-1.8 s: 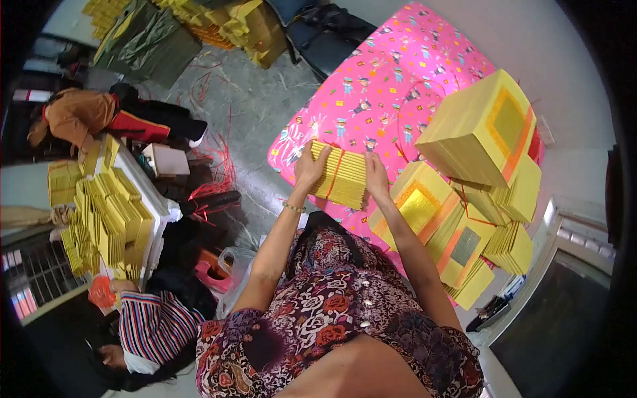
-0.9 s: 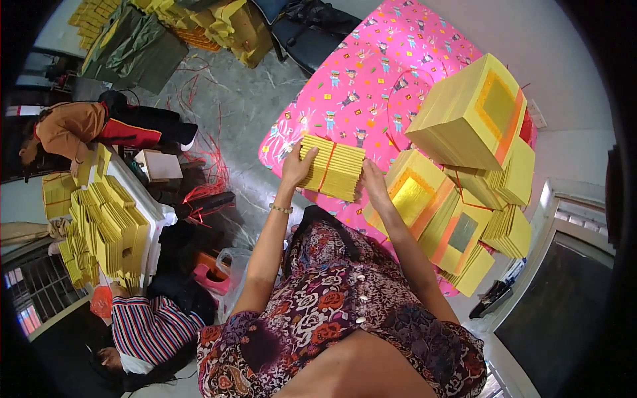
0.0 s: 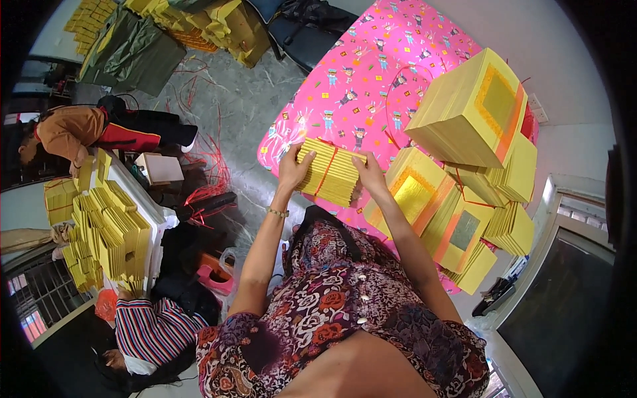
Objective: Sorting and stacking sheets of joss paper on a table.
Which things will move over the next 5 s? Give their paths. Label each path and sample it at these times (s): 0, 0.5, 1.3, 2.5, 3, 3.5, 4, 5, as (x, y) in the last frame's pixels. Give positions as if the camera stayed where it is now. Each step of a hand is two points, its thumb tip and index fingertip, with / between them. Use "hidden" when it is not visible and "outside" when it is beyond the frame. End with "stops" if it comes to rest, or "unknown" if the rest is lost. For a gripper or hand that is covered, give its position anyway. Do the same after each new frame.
yellow joss paper bundle tied with red string: (329, 171) (329, 172) (327, 169) (325, 172) (331, 162) (340, 158) (331, 159) (333, 160)
left hand: (314, 153)/(306, 144) (312, 153)/(299, 144) (310, 138)/(305, 135) (278, 139)/(291, 147) (288, 135)/(306, 138) (318, 145)/(303, 132) (309, 156)/(292, 143) (317, 139)/(304, 127)
right hand: (353, 157)/(361, 153) (350, 160)/(359, 155) (369, 149)/(356, 152) (350, 163)/(350, 162) (361, 153)/(364, 149) (356, 156)/(369, 147) (356, 165)/(371, 160) (354, 145)/(363, 132)

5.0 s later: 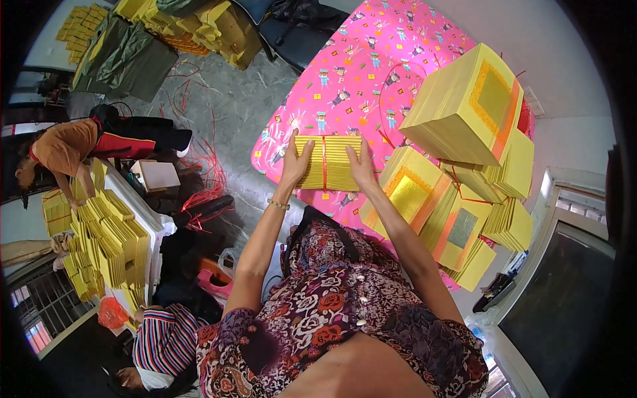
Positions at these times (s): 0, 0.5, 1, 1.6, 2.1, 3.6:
yellow joss paper bundle tied with red string: (327, 162) (327, 163) (327, 162) (327, 161) (318, 161) (355, 54)
left hand: (311, 141)/(298, 129) (307, 139)/(297, 135) (303, 139)/(298, 133) (313, 144)/(307, 138) (297, 173)/(289, 157) (378, 162)/(382, 147)
right hand: (348, 146)/(357, 132) (352, 141)/(356, 136) (350, 142)/(360, 132) (347, 145)/(358, 133) (337, 168)/(342, 163) (401, 236)/(412, 219)

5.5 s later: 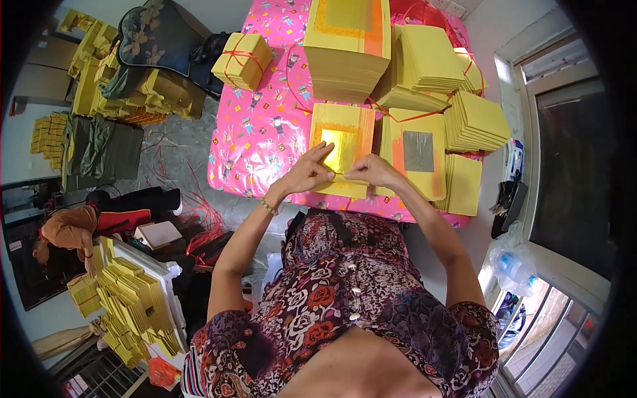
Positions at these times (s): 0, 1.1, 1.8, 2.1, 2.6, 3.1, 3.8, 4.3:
yellow gold-foil joss paper sheets: (339, 151) (340, 148) (343, 130) stops
left hand: (332, 179)/(329, 180) (336, 172)/(341, 159) (311, 122)/(305, 109) (348, 168)/(355, 139) (350, 168)/(355, 138) (354, 172)/(349, 140) (350, 181)/(346, 148) (351, 182)/(347, 147)
right hand: (347, 176)/(353, 180) (350, 184)/(351, 178) (358, 125)/(361, 110) (356, 120)/(361, 108) (339, 119)/(340, 105) (339, 120)/(340, 108) (339, 136)/(339, 115) (354, 180)/(355, 150)

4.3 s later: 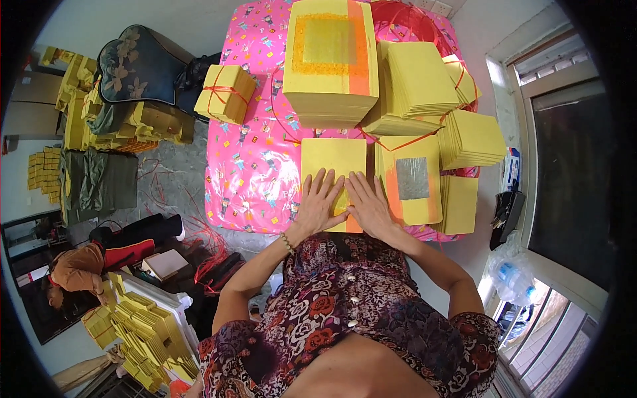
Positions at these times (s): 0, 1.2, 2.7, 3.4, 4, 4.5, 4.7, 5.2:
yellow gold-foil joss paper sheets: (333, 162) (334, 161) (266, 176) (270, 192) (264, 195) stops
left hand: (348, 212)/(341, 178) (323, 215)/(316, 178) (252, 191)/(244, 179) (249, 201)/(239, 193) (317, 219)/(319, 205) (317, 219)/(317, 209) (317, 218)/(316, 208) (316, 225)/(317, 209)
right hand: (350, 209)/(349, 180) (335, 218)/(340, 181) (346, 232)/(345, 215) (347, 218)/(349, 217) (347, 208)/(351, 213) (347, 209)/(353, 215) (347, 210)/(352, 215) (353, 232)/(350, 208)

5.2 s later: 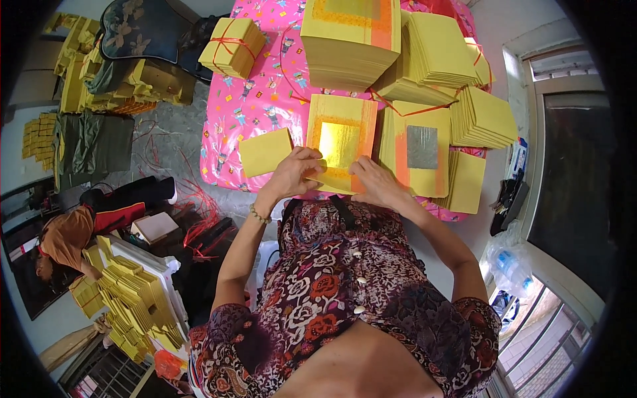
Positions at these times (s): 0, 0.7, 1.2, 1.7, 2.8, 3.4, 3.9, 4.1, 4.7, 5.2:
yellow gold-foil joss paper sheets: (340, 143) (340, 143) (340, 142) (340, 142) (339, 134) (343, 120) stops
left hand: (317, 187)/(319, 170) (320, 191)/(320, 169) (324, 188)/(320, 170) (325, 187)/(323, 168) (322, 177)/(326, 152) (348, 158)/(350, 127) (351, 161)/(349, 126) (351, 162)/(349, 126) (354, 166)/(353, 129) unknown
right hand: (355, 198)/(354, 172) (358, 192)/(358, 174) (345, 198)/(349, 172) (342, 193)/(343, 187) (348, 166)/(350, 159) (351, 109)/(354, 97) (342, 111)/(345, 95) (342, 113)/(345, 98) (339, 113)/(339, 97) (338, 113)/(338, 98)

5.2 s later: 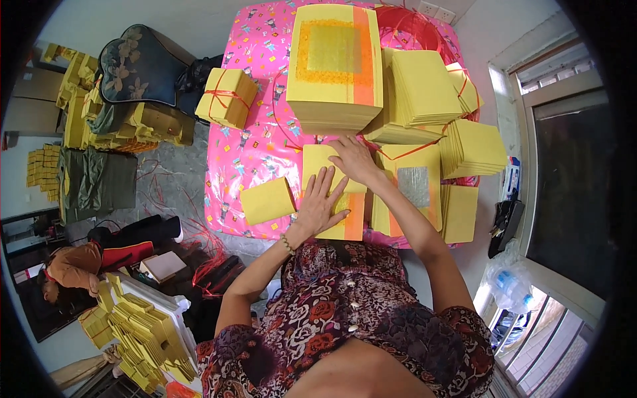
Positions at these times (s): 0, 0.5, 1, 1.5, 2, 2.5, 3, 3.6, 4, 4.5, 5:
yellow gold-foil joss paper sheets: (334, 168) (334, 168) (335, 168) (335, 168) (336, 166) (336, 168) (336, 167) (313, 165) (265, 199) stops
right hand: (332, 159)/(331, 144) (332, 161)/(331, 144) (334, 160)/(333, 142) (349, 188)/(351, 182) (344, 191)/(348, 188) (341, 191)/(350, 188) (344, 193)/(344, 172) (338, 199)/(335, 189) (363, 210)/(359, 202) (364, 218)/(358, 210) (352, 237)/(351, 227)

